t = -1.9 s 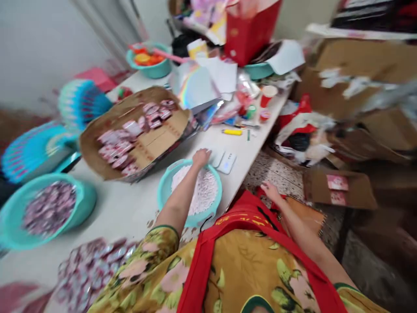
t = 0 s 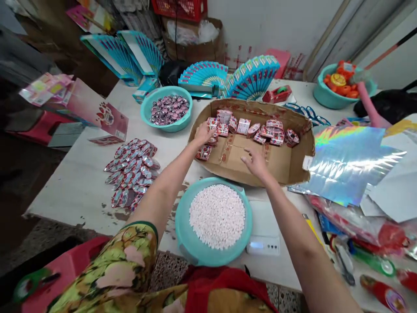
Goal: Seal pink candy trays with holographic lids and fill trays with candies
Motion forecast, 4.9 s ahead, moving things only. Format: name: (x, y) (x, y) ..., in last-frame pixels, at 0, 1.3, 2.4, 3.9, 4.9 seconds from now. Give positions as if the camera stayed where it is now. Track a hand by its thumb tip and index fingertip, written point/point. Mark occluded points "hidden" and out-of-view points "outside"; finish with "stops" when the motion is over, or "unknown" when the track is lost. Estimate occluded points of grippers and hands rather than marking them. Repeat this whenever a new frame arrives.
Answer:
strawberry-print candy container: hidden (287, 182) (215, 221) (223, 214) (228, 218)
left hand: (213, 131)/(208, 123) (239, 219)/(237, 208) (213, 209)/(210, 207) (221, 201)/(218, 208) (237, 239)/(236, 211)
right hand: (242, 157)/(243, 150) (279, 186)/(287, 176) (208, 228)/(214, 216) (214, 223)/(218, 213) (219, 213)/(219, 208)

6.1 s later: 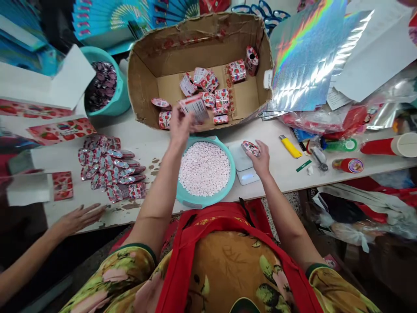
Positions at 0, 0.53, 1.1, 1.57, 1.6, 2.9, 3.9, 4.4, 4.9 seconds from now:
strawberry-print candy container: hidden (261, 169) (234, 175) (209, 175) (209, 175) (218, 168) (206, 165) (210, 163) (265, 164)
right hand: (248, 151)/(256, 142) (259, 172)/(266, 162) (227, 181)/(231, 169) (208, 181)/(208, 173) (208, 180)/(208, 173) (215, 175)/(212, 165) (200, 170)/(198, 161) (206, 168)/(204, 158) (254, 168)/(259, 157)

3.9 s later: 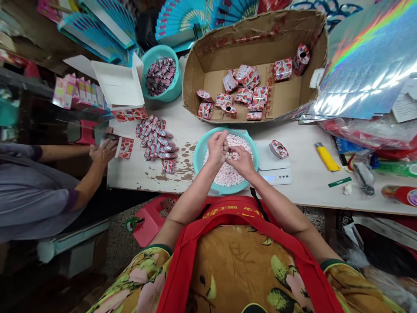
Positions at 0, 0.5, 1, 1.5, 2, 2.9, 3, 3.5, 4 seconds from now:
strawberry-print candy container: (278, 150) (278, 150) (278, 150) (283, 144) (288, 137) (240, 180) (240, 177) (237, 180) (260, 198)
strawberry-print candy container: (232, 155) (236, 154) (293, 166) (290, 157) (285, 157) (308, 184) stops
left hand: (227, 126)/(222, 137) (236, 149)/(233, 149) unknown
right hand: (226, 158)/(226, 150) (230, 158)/(231, 149) (279, 167)/(287, 158) (285, 158)/(293, 152) (281, 161)/(286, 154) (235, 178)/(242, 175) (234, 178)/(242, 175) (231, 187)/(239, 177) (257, 207)/(261, 195)

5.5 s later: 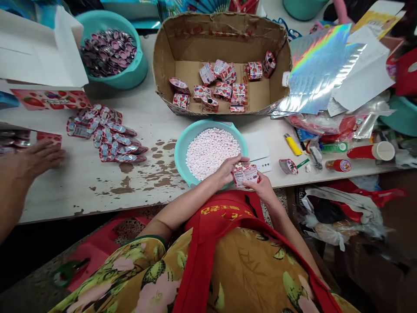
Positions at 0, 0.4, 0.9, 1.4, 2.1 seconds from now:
strawberry-print candy container: (246, 176) (242, 169) (262, 163) (258, 145) (258, 145)
left hand: (243, 154)/(248, 160) (243, 156)/(241, 152) (224, 168)/(222, 159) (214, 191)/(218, 187) (232, 158)/(236, 151)
right hand: (243, 182)/(246, 174) (238, 177)/(242, 167) (256, 168)/(262, 159) (262, 158)/(270, 149) (260, 207)/(262, 209)

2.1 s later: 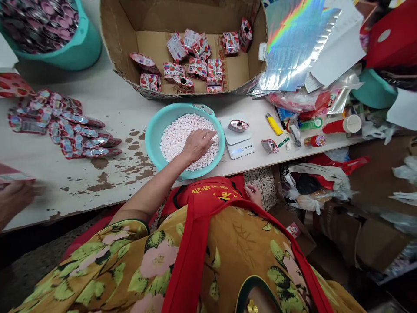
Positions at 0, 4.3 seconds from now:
left hand: (212, 141)/(216, 133) (176, 77)/(178, 76)

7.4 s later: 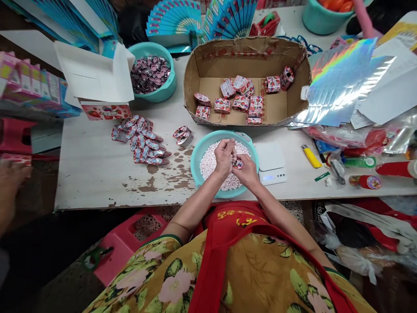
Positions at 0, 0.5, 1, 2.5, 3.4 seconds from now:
strawberry-print candy container: (238, 163) (247, 160) (276, 154) stops
strawberry-print candy container: (255, 111) (255, 111) hidden (244, 177) (233, 162)
right hand: (231, 165)/(232, 158) (244, 165)/(245, 156) (273, 156)/(279, 149) (235, 183)/(239, 174) (226, 167)/(230, 159)

